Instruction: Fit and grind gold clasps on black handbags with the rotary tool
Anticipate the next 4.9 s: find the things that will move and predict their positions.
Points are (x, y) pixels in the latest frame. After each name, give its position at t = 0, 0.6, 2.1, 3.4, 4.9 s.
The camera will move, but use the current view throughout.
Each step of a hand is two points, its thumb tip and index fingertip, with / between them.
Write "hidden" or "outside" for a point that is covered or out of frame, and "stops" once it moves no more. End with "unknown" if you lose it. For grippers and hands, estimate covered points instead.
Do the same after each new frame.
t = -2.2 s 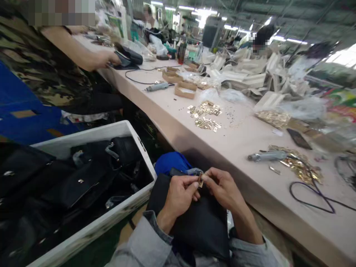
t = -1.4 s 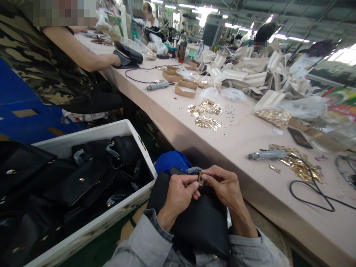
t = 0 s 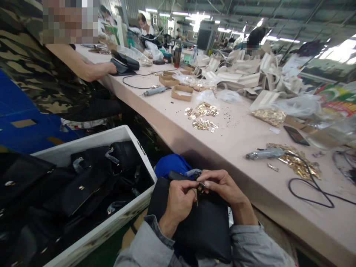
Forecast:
left hand: (196, 192)/(206, 188) (199, 188)/(202, 182) (200, 183)/(205, 175) (200, 184)/(204, 178) (201, 186)/(204, 184)
right hand: (206, 185)/(199, 182) (205, 202)/(209, 205) (205, 174)/(205, 174) (204, 176)/(203, 175) (206, 183)/(200, 182)

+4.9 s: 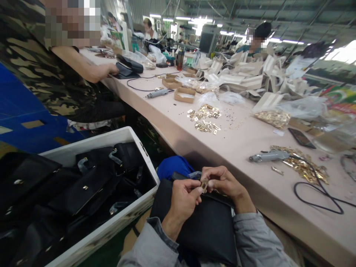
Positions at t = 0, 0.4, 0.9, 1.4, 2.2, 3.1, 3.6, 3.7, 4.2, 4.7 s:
left hand: (203, 188)/(206, 186) (201, 186)/(204, 183) (201, 189)/(204, 185) (201, 188)/(204, 187) (202, 187)/(203, 186) (201, 185)/(195, 183) (202, 185)/(196, 182) (202, 185)/(196, 182) (203, 182)/(203, 183) (202, 186)/(203, 185)
right hand: (208, 185)/(202, 184) (206, 182)/(201, 181) (203, 183)/(199, 187) (204, 183)/(200, 180) (202, 183)/(200, 184) (208, 185)/(199, 183) (209, 183)/(199, 182) (208, 182)/(198, 181) (203, 180)/(200, 178) (204, 182)/(199, 178)

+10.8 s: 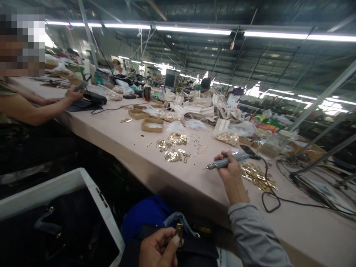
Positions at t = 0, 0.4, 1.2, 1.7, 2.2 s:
grey corded rotary tool: (229, 160) (229, 197) (221, 203) (217, 207) (198, 208)
black handbag: (170, 251) outside outside outside outside
left hand: (182, 229)/(181, 233) (181, 234)/(183, 233) (180, 236)/(183, 235) (182, 238)/(184, 238) (180, 244)/(185, 249)
right hand: (228, 150)/(229, 152) (220, 184)/(221, 186) (208, 192)/(211, 191) (194, 202)/(199, 204) (173, 237)/(182, 229)

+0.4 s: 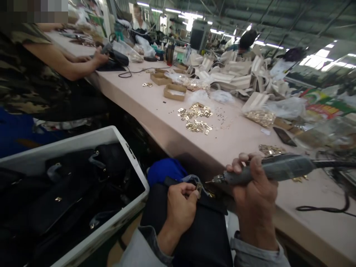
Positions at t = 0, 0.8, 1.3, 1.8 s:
grey corded rotary tool: (264, 171) (252, 175) (250, 176) (226, 173)
left hand: (198, 191)/(199, 191) (198, 192)/(199, 192) (199, 193)/(200, 194) (197, 197)/(201, 201)
right hand: (257, 157)/(255, 159) (238, 162)/(241, 162) (223, 167)/(227, 170) (199, 190)/(206, 186)

